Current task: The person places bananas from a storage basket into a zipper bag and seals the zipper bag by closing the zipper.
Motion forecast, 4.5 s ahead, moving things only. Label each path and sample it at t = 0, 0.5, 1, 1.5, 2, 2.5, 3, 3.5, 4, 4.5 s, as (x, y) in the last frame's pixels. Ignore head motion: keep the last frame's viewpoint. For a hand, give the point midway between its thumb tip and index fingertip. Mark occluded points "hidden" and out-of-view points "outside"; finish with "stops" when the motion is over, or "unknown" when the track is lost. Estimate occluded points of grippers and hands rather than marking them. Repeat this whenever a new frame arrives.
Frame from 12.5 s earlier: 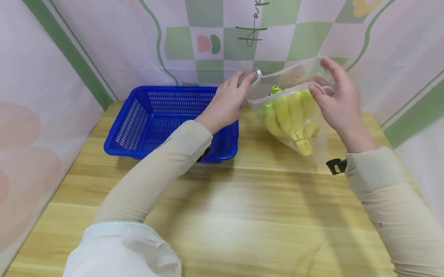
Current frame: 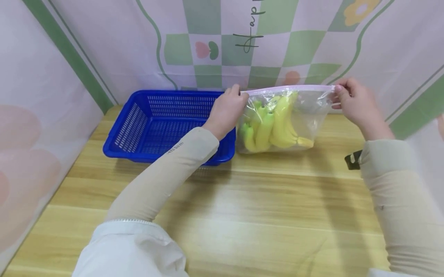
clear zipper bag: hidden (279, 117) (284, 120) (286, 121) (283, 119) (283, 116) (282, 116) (280, 120) (278, 123) (278, 135)
yellow banana bunch: hidden (285, 122) (289, 125) (292, 127) (291, 123) (291, 122) (289, 124) (289, 126) (287, 128) (287, 135)
green-tipped banana bunch: hidden (258, 123) (267, 120) (271, 119) (271, 117) (273, 118) (270, 120) (269, 130) (267, 132) (270, 143)

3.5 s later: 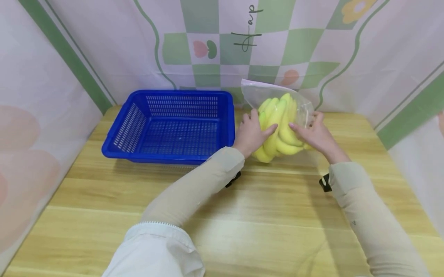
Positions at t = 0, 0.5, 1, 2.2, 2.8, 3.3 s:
clear zipper bag: (279, 119) (277, 122) (277, 134) (297, 135) stops
yellow banana bunch: (288, 125) (286, 127) (286, 134) (305, 134) stops
green-tipped banana bunch: (268, 129) (266, 131) (269, 142) (286, 144) stops
left hand: (276, 118) (279, 119) (275, 129) (293, 129) (293, 130) (290, 128)
right hand: (310, 117) (299, 122) (298, 127) (325, 122) (327, 122) (330, 122)

